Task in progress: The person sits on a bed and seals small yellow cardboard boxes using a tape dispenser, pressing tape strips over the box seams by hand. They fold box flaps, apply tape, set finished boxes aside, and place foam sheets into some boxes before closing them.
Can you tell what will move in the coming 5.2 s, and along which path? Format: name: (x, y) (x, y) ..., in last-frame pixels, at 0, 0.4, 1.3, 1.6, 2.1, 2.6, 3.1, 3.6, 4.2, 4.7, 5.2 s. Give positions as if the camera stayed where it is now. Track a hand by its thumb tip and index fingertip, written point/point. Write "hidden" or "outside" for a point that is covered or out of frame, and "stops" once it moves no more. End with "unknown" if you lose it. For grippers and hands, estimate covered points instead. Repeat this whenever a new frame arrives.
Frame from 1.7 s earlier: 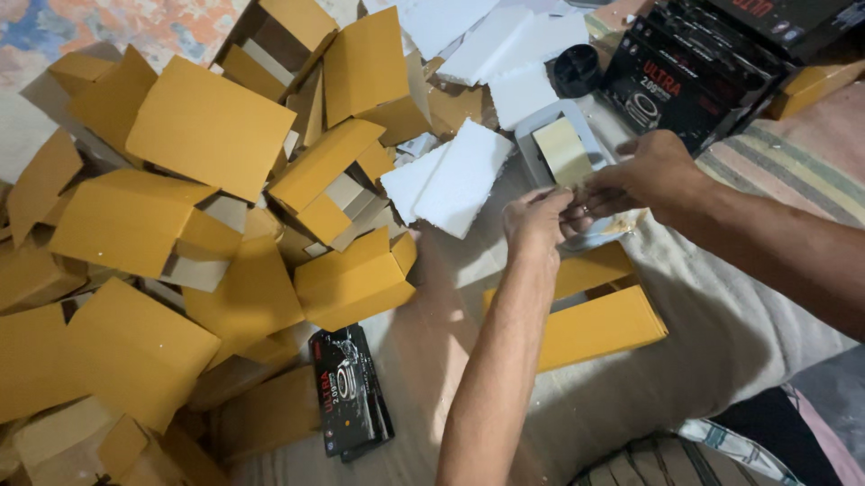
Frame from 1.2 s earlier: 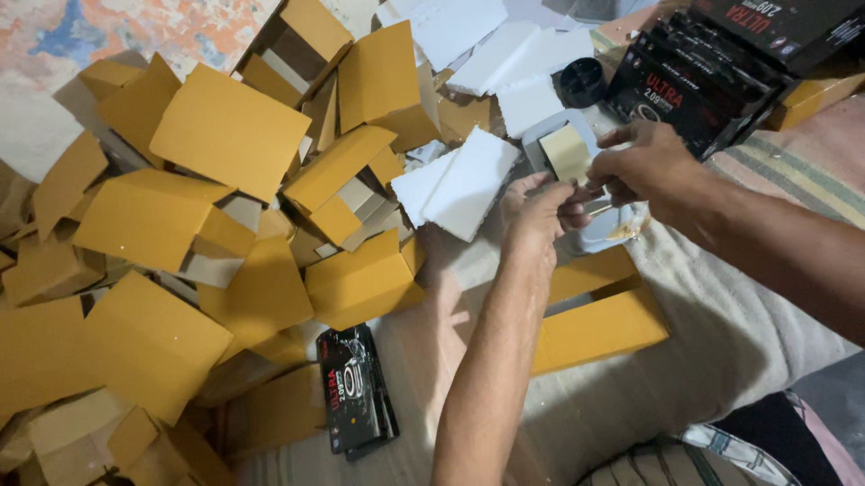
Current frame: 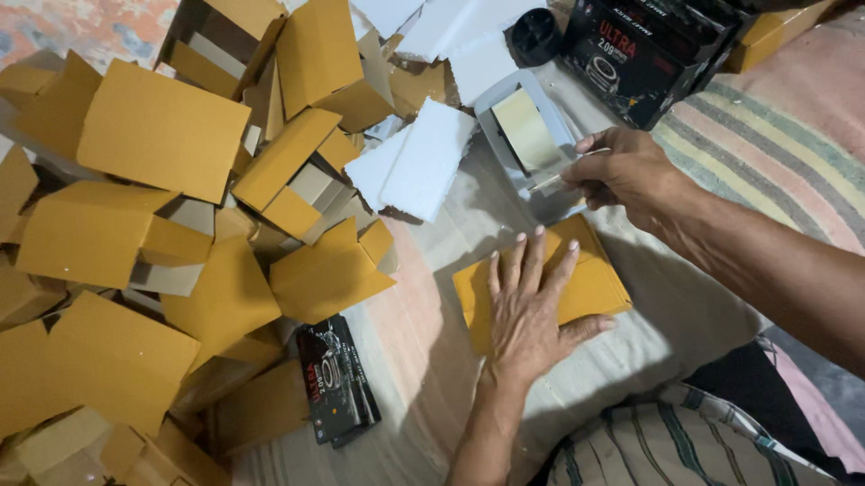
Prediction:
small yellow cardboard box: (543, 289) (537, 283) (472, 284) (475, 288) (477, 286) (475, 273) (476, 257) (510, 281) (546, 248) (551, 250) (487, 261)
strip of clear tape: (554, 180) (545, 179) (534, 177) (530, 174) (525, 169) (513, 166) (517, 176) (511, 167) (508, 171) (518, 163) (518, 163)
left hand: (615, 332)/(571, 241) (573, 336)/(563, 243) (514, 289)/(464, 235) (505, 285)/(437, 234) (485, 261)/(484, 254) (470, 287)/(455, 293) (479, 265)/(462, 264) (500, 244)/(495, 227) (525, 216)/(520, 207) (526, 219)/(517, 212) (449, 265)/(448, 257)
right hand: (567, 170)/(578, 152) (560, 170)/(569, 147) (546, 165)/(553, 148) (544, 162)/(553, 147) (539, 156)/(544, 144) (522, 156)/(526, 139) (530, 168)/(532, 151) (519, 149)/(518, 130) (518, 159)/(516, 139) (530, 154)/(531, 139) (531, 149)/(531, 136)

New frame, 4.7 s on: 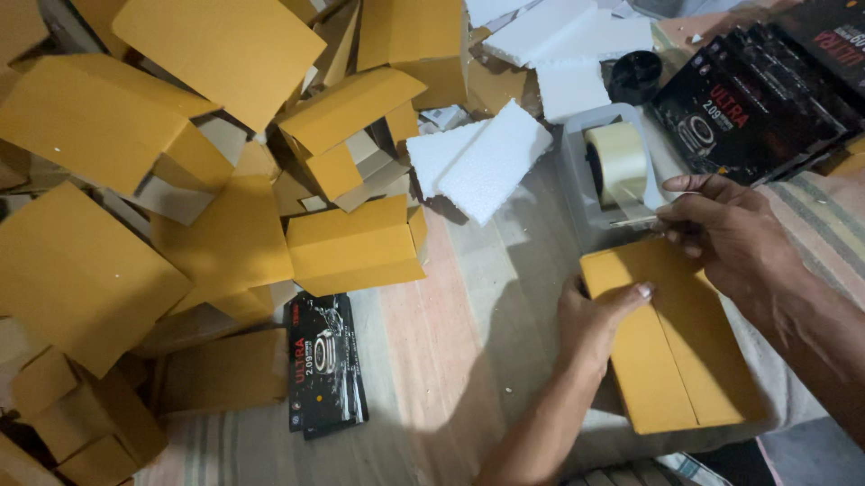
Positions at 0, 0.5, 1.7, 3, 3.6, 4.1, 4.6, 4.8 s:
small yellow cardboard box: (670, 335) (564, 318) (563, 327) (675, 398) (666, 369) (674, 341) (701, 344) (698, 340)
strip of clear tape: (646, 211) (652, 212) (662, 205) (645, 200) (647, 199) (645, 197) (651, 191) (648, 185)
left hand: (644, 284)/(621, 270) (519, 310)/(510, 296) (599, 345)/(592, 265) (628, 432)/(623, 428) (665, 332)/(629, 308) (663, 292)/(627, 277) (708, 315)/(652, 284) (713, 319)/(652, 283)
right hand: (672, 206)/(674, 188) (680, 201)/(683, 184) (688, 195)/(685, 176) (669, 188)/(666, 169) (675, 183)/(670, 166) (671, 180)/(669, 160) (675, 168)/(670, 151) (670, 161)/(667, 143)

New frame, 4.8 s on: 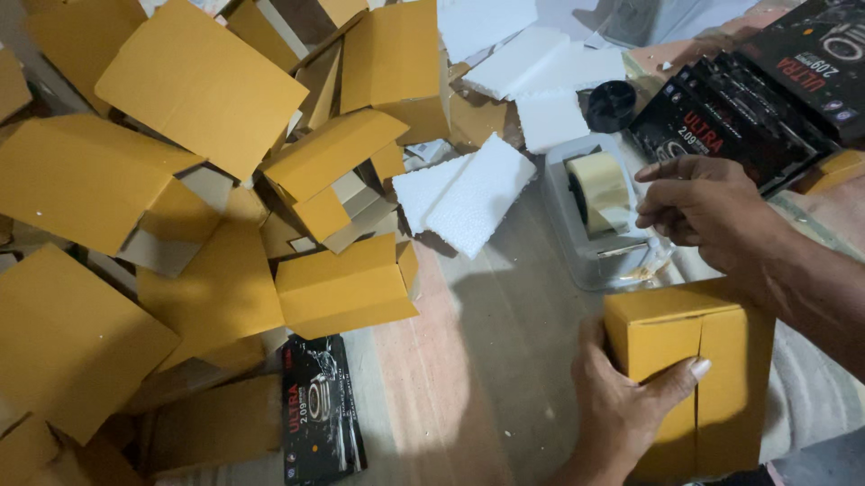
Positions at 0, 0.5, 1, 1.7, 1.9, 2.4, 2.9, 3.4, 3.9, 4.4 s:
small yellow cardboard box: (691, 381) (673, 381) (674, 381) (742, 475) outside (656, 438) (679, 459) (644, 450) (666, 485) (660, 477)
strip of clear tape: (629, 220) (624, 222) (631, 238) (630, 245) (628, 250) (633, 257) (632, 253) (629, 261) (640, 257) (634, 254)
left hand: (702, 360)/(640, 321) (678, 356)/(626, 325) (650, 331)/(616, 318) outside outside (635, 395)/(588, 368) outside/(647, 469) (617, 451)/(557, 396) (644, 448)/(626, 436) (603, 484)/outside
right hand: (648, 198)/(643, 179) (645, 209)/(639, 186) (653, 227)/(648, 204) (654, 232)/(649, 209) (649, 243)/(643, 218) (651, 246)/(646, 225) (656, 244)/(649, 221) (657, 254)/(650, 229) (666, 248)/(665, 224) (664, 247)/(659, 225)

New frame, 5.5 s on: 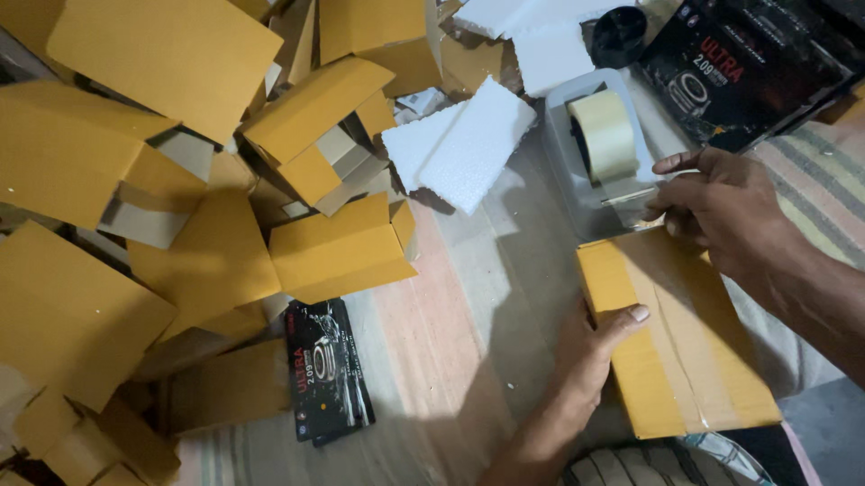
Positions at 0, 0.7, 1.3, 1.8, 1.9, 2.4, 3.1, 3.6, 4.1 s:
small yellow cardboard box: (673, 335) (664, 307) (646, 316) (633, 311) (628, 309) (612, 308) (640, 304) (648, 265) (659, 234)
strip of clear tape: (637, 208) (626, 213) (621, 235) (612, 232) (608, 231) (610, 238) (622, 227) (633, 190) (662, 220)
left hand: (640, 311)/(628, 287) (627, 282)/(620, 268) (611, 299)/(605, 273) (599, 292)/(594, 269) (596, 291)/(593, 269) (587, 295)/(584, 272) (605, 289)/(599, 263) (621, 265)/(606, 232) (657, 275)/(618, 214)
right hand: (661, 196)/(661, 170) (654, 187)/(656, 160) (644, 224)/(651, 200) (632, 221)/(641, 205) (627, 220)/(637, 204) (618, 244)/(654, 248) (604, 241)/(628, 243) (618, 218)/(650, 189) (656, 262)/(685, 202)

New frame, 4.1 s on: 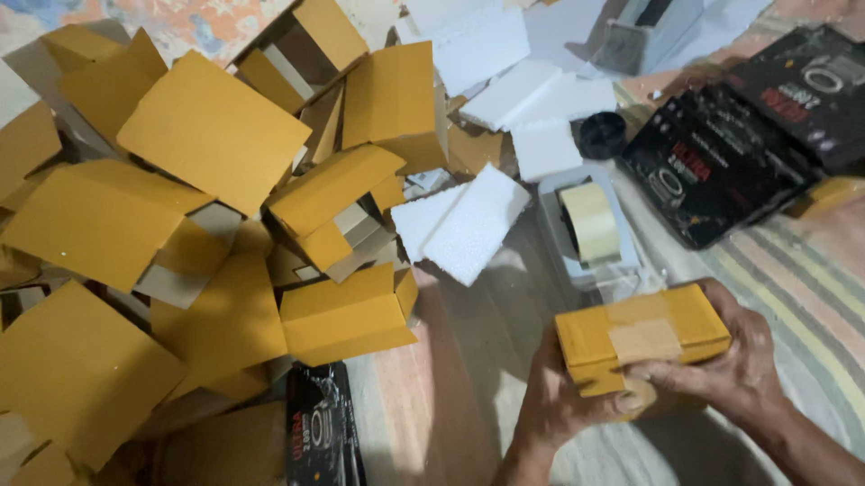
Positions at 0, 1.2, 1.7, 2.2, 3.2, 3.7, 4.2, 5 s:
small yellow cardboard box: (641, 344) (670, 407) (682, 452) (713, 482) (748, 455) (754, 441) (750, 432) (748, 416)
strip of clear tape: (642, 331) (668, 398) (678, 435) (712, 466) (742, 454) (748, 437) (742, 430) (731, 395)
left hand: (636, 391)/(601, 324) (653, 403)/(607, 375) (613, 447)/(583, 413) (658, 441)/(614, 388) (708, 436)/(639, 378) (702, 430)/(639, 378) (700, 420)/(636, 374) (702, 411)/(637, 368)
right hand: (641, 369)/(666, 311) (717, 388)/(696, 347) (748, 438)/(725, 427) (745, 450)/(726, 411) (792, 434)/(770, 395) (801, 407)/(775, 390) (805, 408)/(790, 399) outside/(776, 446)

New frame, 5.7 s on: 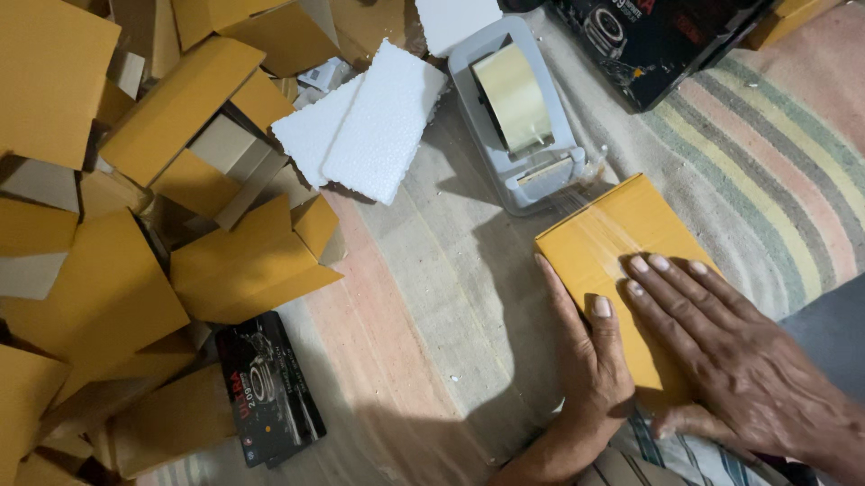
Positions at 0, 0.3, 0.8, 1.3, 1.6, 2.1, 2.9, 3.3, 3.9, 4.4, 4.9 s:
small yellow cardboard box: (638, 288) (634, 278) (655, 307) (667, 302) (679, 302) (678, 308) (656, 300) (627, 292) (617, 311) (624, 319) (618, 320)
strip of clear tape: (619, 257) (592, 215) (587, 215) (661, 300) (660, 281) (674, 306) (645, 296) (619, 290) (612, 309) (618, 317) (616, 318)
left hand: (598, 302)/(543, 258) (597, 297)/(547, 255) (604, 311)/(551, 269) (608, 308)/(553, 266) (614, 307)/(557, 265) (626, 320)/(564, 272) (557, 194)/(552, 201) (564, 180)/(570, 192) (561, 170)/(570, 181) (580, 176)/(583, 182) (580, 170)/(586, 176)
right hand: (654, 435)/(627, 279) (614, 369)/(598, 229) (664, 322)/(612, 208) outside/(704, 368) (662, 456)/(673, 304) (759, 423)/(745, 293) (624, 259)/(647, 241) (602, 259)/(626, 244) (597, 280)/(611, 244) (606, 292)/(619, 253) (602, 285)/(621, 237)

